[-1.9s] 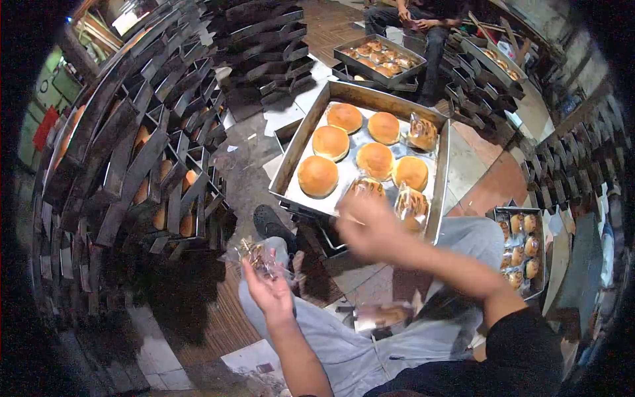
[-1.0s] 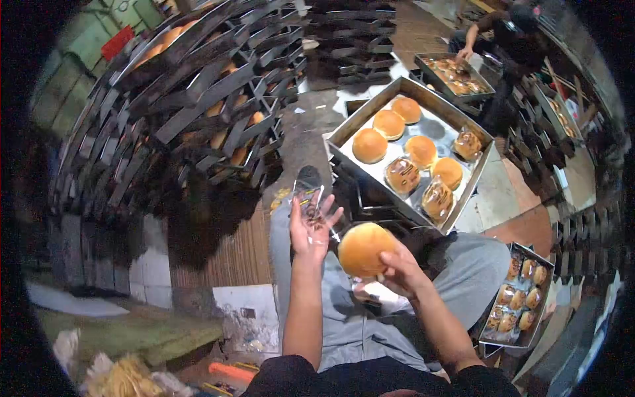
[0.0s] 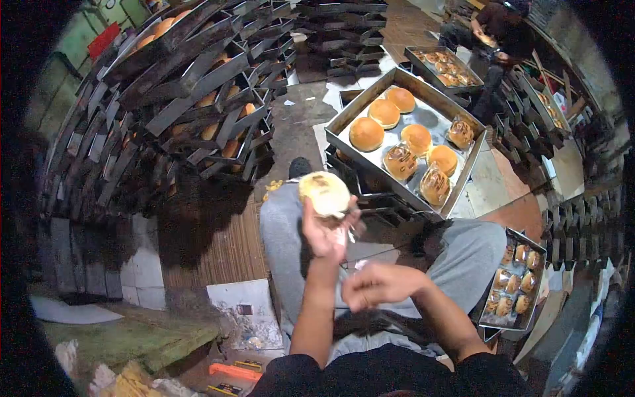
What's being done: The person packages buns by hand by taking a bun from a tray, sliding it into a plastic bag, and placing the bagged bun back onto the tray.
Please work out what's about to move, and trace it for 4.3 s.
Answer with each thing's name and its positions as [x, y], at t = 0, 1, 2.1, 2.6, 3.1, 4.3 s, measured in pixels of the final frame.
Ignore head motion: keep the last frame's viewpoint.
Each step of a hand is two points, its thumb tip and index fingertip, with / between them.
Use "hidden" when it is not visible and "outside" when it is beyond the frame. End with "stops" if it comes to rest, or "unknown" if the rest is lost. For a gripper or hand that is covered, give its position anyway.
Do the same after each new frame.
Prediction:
round golden bun: [324, 194] [309, 232] [342, 225] [431, 113] stops
clear printed plastic bag: [324, 197] [309, 230] [339, 225] [431, 111] stops
clear printed plastic bag: hidden hidden hidden hidden [388, 253] [312, 190]
left hand: [304, 199]/[328, 185] [288, 232]/[286, 229] [350, 255]/[344, 239] [368, 283]/[367, 277] [378, 246]/[376, 242] [302, 189]/[314, 181]
right hand: [347, 275]/[349, 272] [325, 229]/[325, 222] [358, 208]/[352, 196] [426, 193]/[429, 185] [404, 258]/[404, 247] [440, 142]/[441, 148]

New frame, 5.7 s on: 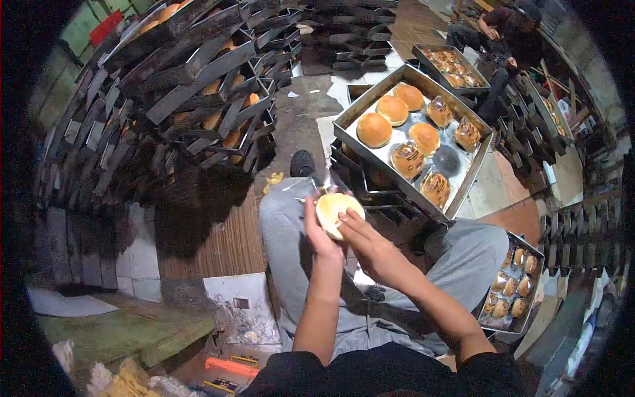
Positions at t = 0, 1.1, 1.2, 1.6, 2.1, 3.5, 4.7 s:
round golden bun: [339, 214] [323, 235] [333, 234] [326, 238] [326, 236] [460, 159] [460, 159]
clear printed plastic bag: [325, 194] [318, 230] [327, 234] [325, 234] [324, 235] [460, 158] [460, 158]
clear printed plastic bag: hidden hidden hidden hidden hidden [395, 253] [329, 186]
left hand: [306, 203]/[327, 187] [307, 232]/[306, 225] [302, 237]/[301, 233] [299, 212]/[292, 219] [327, 265]/[317, 244] [383, 259]/[383, 249] [304, 181]/[324, 173]
right hand: [353, 253]/[337, 226] [347, 226]/[345, 221] [358, 222]/[357, 217] [341, 198]/[343, 202] [344, 220]/[335, 220] [413, 263]/[409, 249] [434, 132]/[438, 131]

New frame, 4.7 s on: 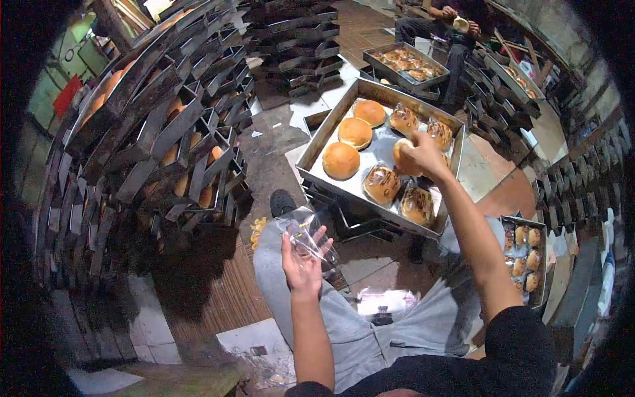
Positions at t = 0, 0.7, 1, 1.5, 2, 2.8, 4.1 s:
round golden bun: [406, 154] [329, 262] [330, 234] [295, 245] [305, 289] [295, 294] [396, 145]
clear printed plastic bag: [306, 236] [308, 230] [332, 232] [296, 243] [302, 281] [293, 292] [396, 144]
left hand: [280, 239]/[298, 224] [285, 261]/[316, 234] [311, 254]/[329, 233] [269, 260]/[298, 240] [286, 297]/[283, 293] [278, 320]/[280, 327] [383, 301]/[377, 288]
right hand: [402, 146]/[407, 142] [353, 295]/[337, 277] [342, 275]/[334, 252] [349, 289]/[350, 279] [332, 299]/[323, 294] [317, 287]/[318, 293] [394, 305]/[388, 301]

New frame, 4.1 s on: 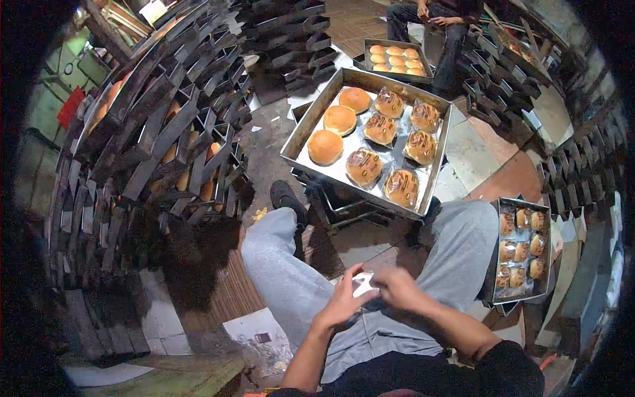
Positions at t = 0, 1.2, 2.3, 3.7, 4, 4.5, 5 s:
round golden bun: [324, 147] [327, 151] [308, 246] [292, 266] [284, 271] [307, 278] [309, 277]
clear printed plastic bag: hidden [286, 213] [291, 220] [293, 263] [288, 266] [309, 274] [309, 274]
left hand: [367, 282]/[362, 270] [259, 211]/[267, 196] [264, 232]/[282, 215] [276, 285]/[270, 280] [264, 277]/[257, 268] [267, 258]/[263, 264] [251, 261]/[250, 268]
right hand: [380, 288]/[373, 284] [314, 150]/[305, 147] [322, 278]/[306, 257] [305, 259]/[302, 255] [285, 278]/[281, 269] [298, 240]/[298, 240] [297, 229]/[299, 232]

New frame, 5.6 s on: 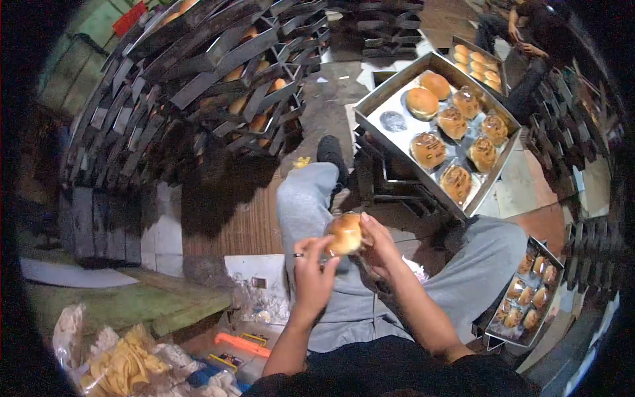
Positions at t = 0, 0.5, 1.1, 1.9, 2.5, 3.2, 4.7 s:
round golden bun: [344, 234] [397, 125] stops
round golden bun: [422, 103] [422, 103] [422, 103] [422, 103] [412, 104] [385, 211] [329, 192]
clear printed plastic bag: [344, 234] [397, 124] stops
clear printed plastic bag: hidden hidden hidden [376, 188] [331, 169] [334, 167] [330, 195]
left hand: [336, 257]/[328, 237] [375, 233]/[373, 215] [394, 260]/[390, 253] [368, 181]/[376, 177] [316, 154]/[326, 148] [310, 162]/[325, 156] [297, 194]/[329, 180]
right hand: [358, 220]/[352, 222] [433, 140]/[440, 143] [392, 274]/[391, 269] [363, 231]/[373, 188] [407, 92]/[425, 97] [398, 227]/[393, 200] [368, 225]/[368, 220]

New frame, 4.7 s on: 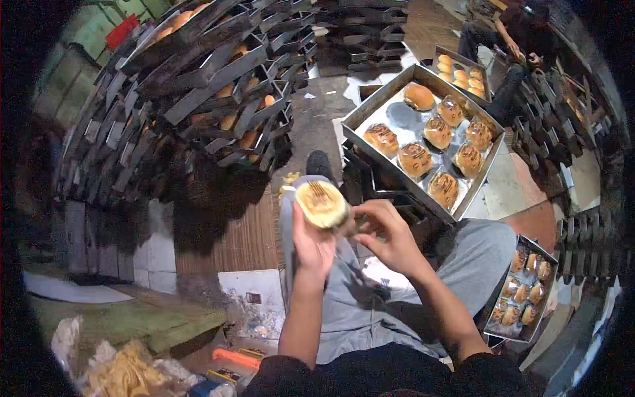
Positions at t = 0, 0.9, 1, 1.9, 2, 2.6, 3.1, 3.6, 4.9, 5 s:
round golden bun: [320, 203] [335, 240] [335, 240] [406, 119] [401, 112] stops
clear printed plastic bag: [321, 206] [335, 237] [334, 236] [404, 118] [401, 111] stops
clear printed plastic bag: hidden hidden hidden hidden hidden hidden hidden [381, 241] [314, 162] [314, 161]
left hand: [290, 206]/[320, 192] [299, 220]/[296, 226] [306, 209]/[298, 212] [367, 216]/[361, 229] [377, 212]/[372, 221] [375, 264]/[373, 268] [384, 267]/[382, 265] [364, 233]/[362, 229] [298, 159]/[316, 151] [296, 158]/[313, 150]
right hand: [359, 233]/[359, 228] [355, 205]/[357, 205] [339, 201]/[340, 203] [424, 112]/[425, 122] [442, 133]/[449, 134] [381, 286]/[386, 274] [390, 284]/[383, 271] [407, 239]/[409, 232] [407, 85]/[415, 86] [411, 86]/[421, 86]

